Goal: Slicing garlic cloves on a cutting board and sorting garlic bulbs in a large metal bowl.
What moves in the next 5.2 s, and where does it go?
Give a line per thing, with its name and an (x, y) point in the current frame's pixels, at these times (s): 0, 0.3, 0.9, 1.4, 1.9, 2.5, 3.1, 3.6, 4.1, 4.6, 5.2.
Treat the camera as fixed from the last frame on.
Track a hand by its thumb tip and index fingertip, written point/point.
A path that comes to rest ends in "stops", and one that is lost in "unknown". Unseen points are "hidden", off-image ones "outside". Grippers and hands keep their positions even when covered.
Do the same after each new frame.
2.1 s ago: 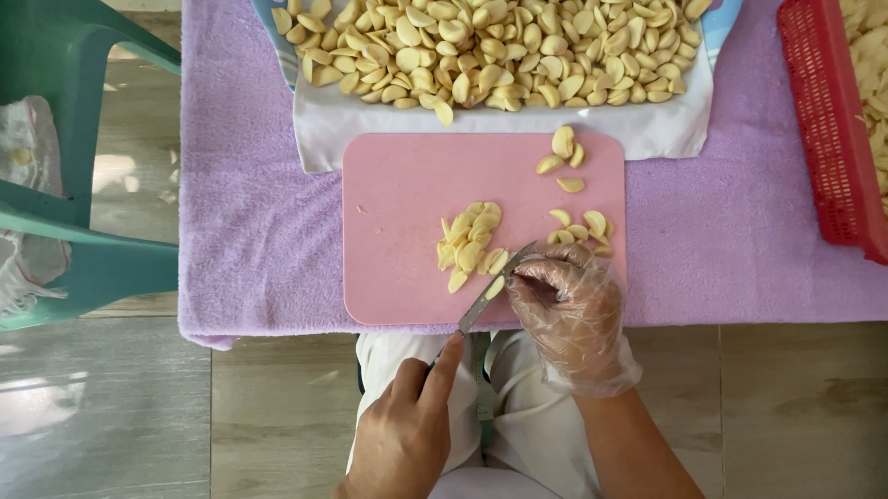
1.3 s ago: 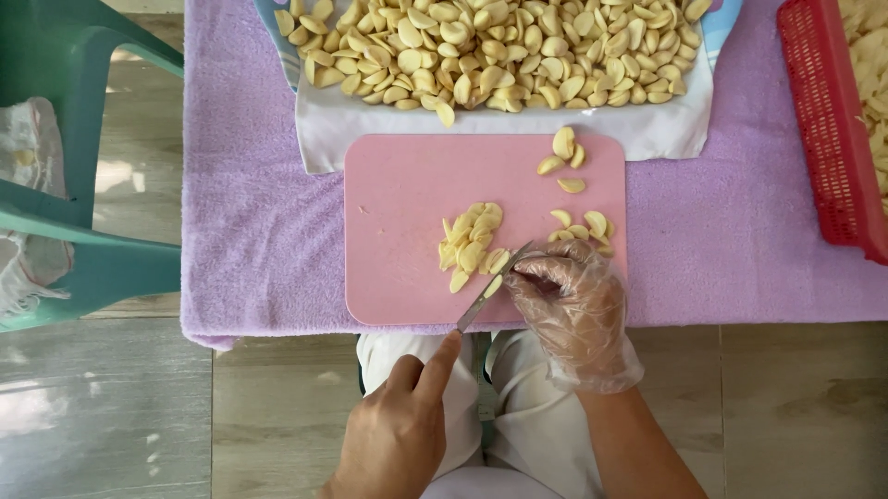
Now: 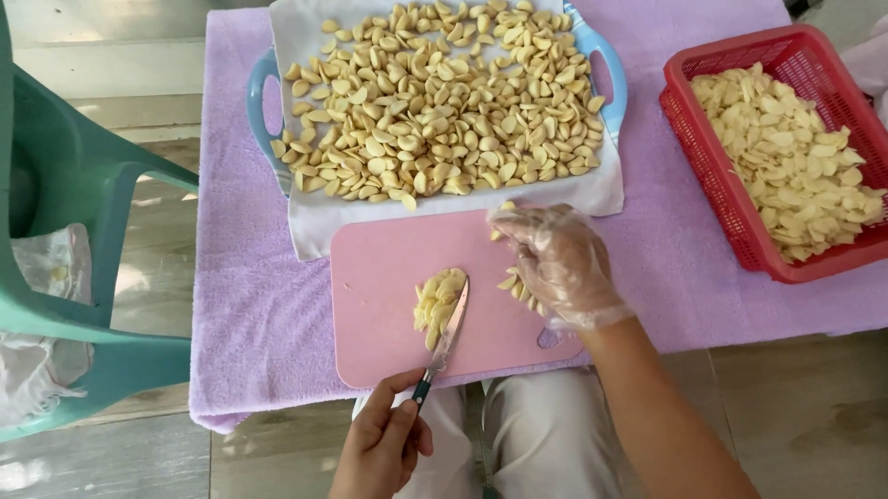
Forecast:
small knife with dark handle: (444, 347) (442, 345) (427, 329) (431, 340) (437, 354) (450, 360) (453, 364) (457, 349) (448, 362) (453, 363) (452, 351)
peeled garlic clove: (497, 234) (497, 234) (487, 261) (487, 319) (468, 328) (466, 331) (470, 333) (468, 334) (466, 333) (470, 339) (466, 331)
left hand: (408, 403)/(426, 376) (409, 404)/(426, 376) (400, 401)/(409, 364) (402, 412)/(413, 374) (417, 426)/(419, 383) (426, 438)/(429, 395) (418, 445)/(432, 400) (423, 433)/(438, 382) (421, 440)/(427, 396) (413, 448)/(430, 397) (414, 432)/(433, 382)
right hand: (521, 239)/(494, 220) (497, 258)/(486, 240) (490, 270)/(481, 239) (488, 333)/(484, 300) (472, 337)/(475, 311) (466, 330)/(472, 319) (474, 329)/(476, 322) (469, 330)/(471, 321) (467, 331)/(472, 323) (471, 332)/(475, 326) (466, 332)/(471, 319)

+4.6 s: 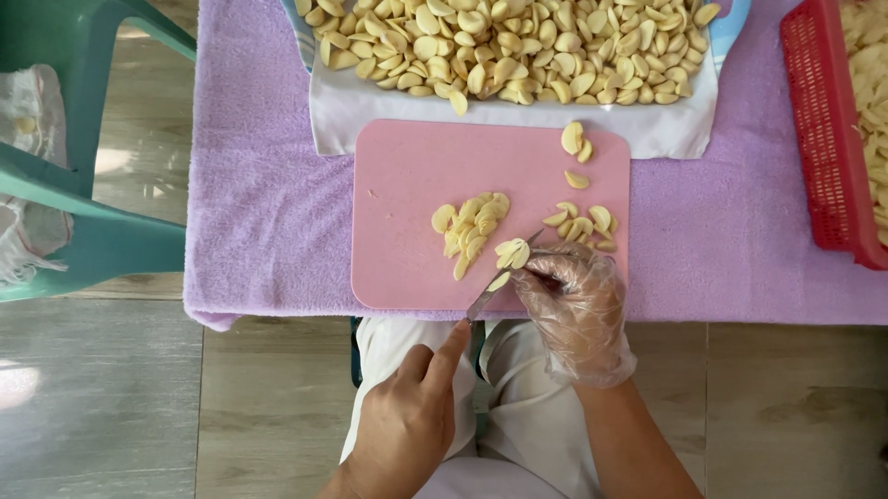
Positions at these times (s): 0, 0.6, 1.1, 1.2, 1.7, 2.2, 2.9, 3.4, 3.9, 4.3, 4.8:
small knife with dark handle: (487, 295) (487, 282) (487, 284) (492, 288) (488, 294) (484, 290) (487, 286) (486, 294) (486, 292) (480, 281) (481, 276)
peeled garlic clove: (515, 272) (512, 262) (511, 257) (514, 264) (516, 267) (516, 266) (515, 263) (518, 267) (517, 266) (512, 257) (503, 255)
left hand: (432, 375)/(459, 327) (434, 358)/(464, 311) (446, 355)/(460, 311) (445, 361)/(461, 317) (429, 371)/(460, 325) (422, 369)/(457, 321) (444, 358)/(459, 313) (423, 370)/(459, 324) (427, 370)/(460, 321) (431, 357)/(454, 313) (439, 347)/(455, 306)

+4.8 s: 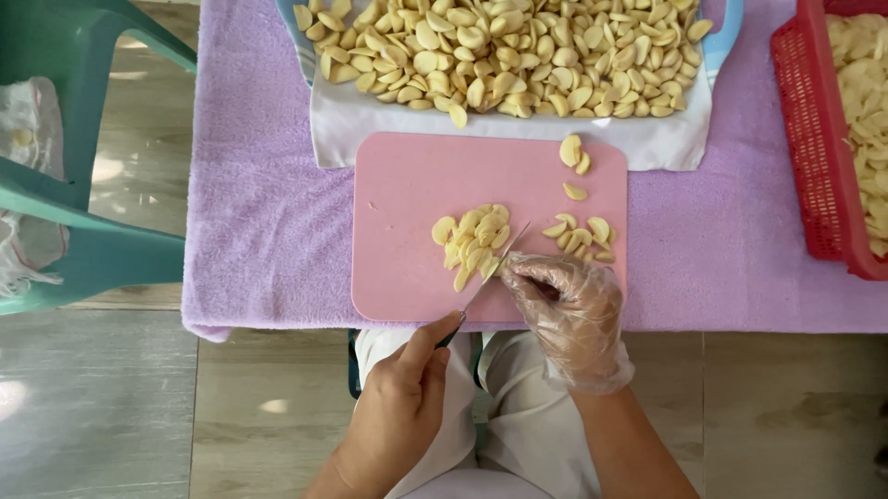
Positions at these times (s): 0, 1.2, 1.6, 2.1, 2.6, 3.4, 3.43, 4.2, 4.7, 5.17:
small knife with dark handle: (480, 287) (475, 289) (474, 290) (474, 292) (469, 290) (462, 288) (462, 289) (458, 283) (467, 286) (470, 286)
peeled garlic clove: (502, 266) (495, 266) (494, 268) (494, 265) (492, 261) (486, 263) (487, 263) (482, 265) (486, 267) (490, 266)
left hand: (438, 358)/(454, 317) (435, 353)/(452, 317) (433, 361)/(449, 321) (431, 363)/(448, 324) (429, 362)/(446, 320) (421, 357)/(436, 319) (423, 357)/(438, 319) (416, 349)/(436, 315) (420, 356)/(438, 319) (422, 359)/(438, 317)
right hand: (510, 266)/(515, 258) (504, 270)/(508, 264) (503, 268)/(504, 260) (506, 270)/(505, 259) (497, 270)/(505, 252) (494, 269)/(503, 259) (495, 269)/(503, 259) (487, 268)/(495, 257) (494, 268)/(499, 262) (495, 269)/(503, 260)

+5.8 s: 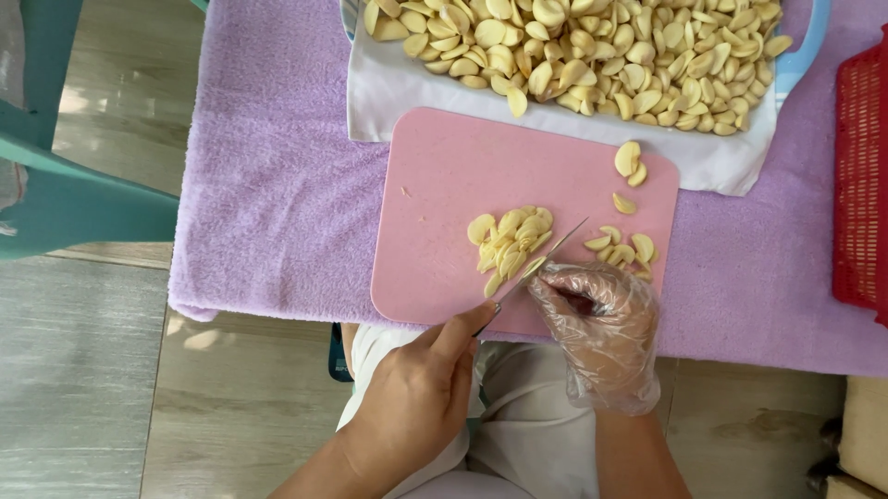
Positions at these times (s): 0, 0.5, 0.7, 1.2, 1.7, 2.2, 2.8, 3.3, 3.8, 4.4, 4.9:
small knife with dark handle: (520, 281) (501, 293) (501, 295) (505, 293) (506, 296) (508, 298) (508, 298) (513, 291) (504, 299) stops
left hand: (465, 353)/(483, 310) (443, 359)/(469, 325) (443, 368)/(465, 331) (444, 370)/(468, 329) (447, 371)/(468, 328) (447, 376)/(467, 332) (446, 376)/(467, 330) (455, 366)/(475, 320) (451, 375)/(473, 328) (447, 382)/(468, 336) (445, 380)/(467, 333)

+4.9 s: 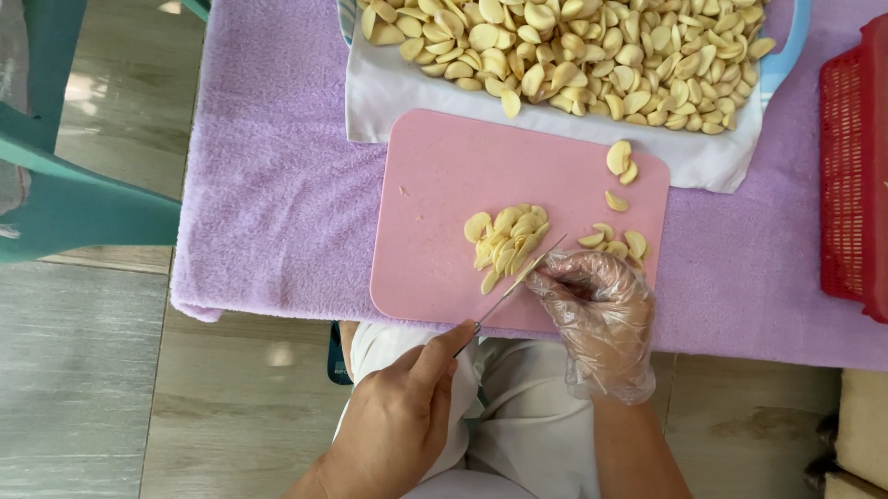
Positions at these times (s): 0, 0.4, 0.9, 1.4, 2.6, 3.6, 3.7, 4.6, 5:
small knife with dark handle: (501, 298) (506, 292) (499, 291) (483, 288) (495, 289) (490, 312) (488, 312) (490, 305) (494, 291)
plump peeled garlic clove: (617, 157) (617, 157) (617, 157) (617, 157) (617, 157) (525, 275) stops
left hand: (442, 374)/(463, 328) (446, 364)/(470, 319) (432, 369)/(460, 330) (433, 348)/(452, 312) (446, 360)/(464, 321) (426, 391)/(460, 348) (422, 391)/(461, 348) (420, 382)/(468, 336) (431, 374)/(474, 323)
right hand: (529, 278)/(548, 268) (532, 277)/(543, 271) (534, 278)/(549, 261) (630, 266)/(613, 270) (593, 278)/(597, 265) (540, 272)/(547, 277) (541, 272)/(547, 273) (535, 278)/(544, 276) (536, 277)/(543, 273)

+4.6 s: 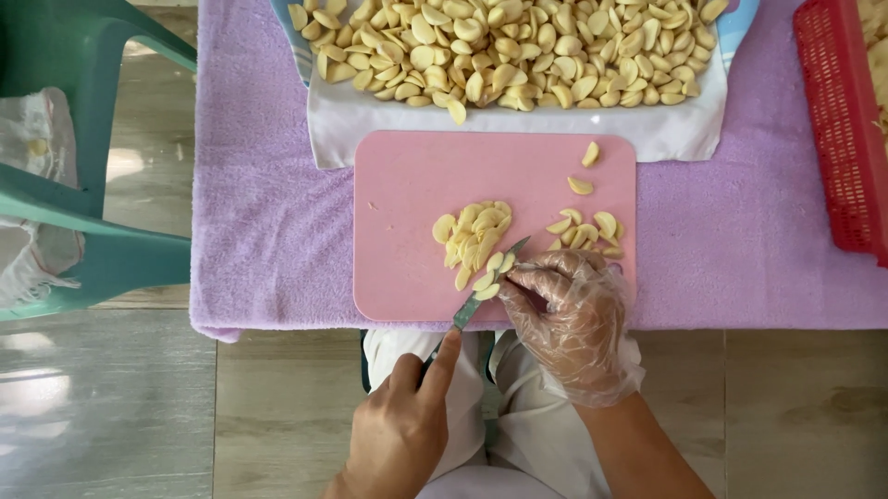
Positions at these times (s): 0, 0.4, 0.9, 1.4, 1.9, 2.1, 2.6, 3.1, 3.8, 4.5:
left hand: (414, 383)/(451, 336) (424, 375)/(456, 322) (431, 380)/(450, 338) (409, 390)/(446, 344) (420, 382)/(451, 335) (411, 393)/(447, 340) (412, 394)/(443, 340) (438, 373)/(457, 332) (412, 382)/(450, 336) (418, 384)/(453, 334)

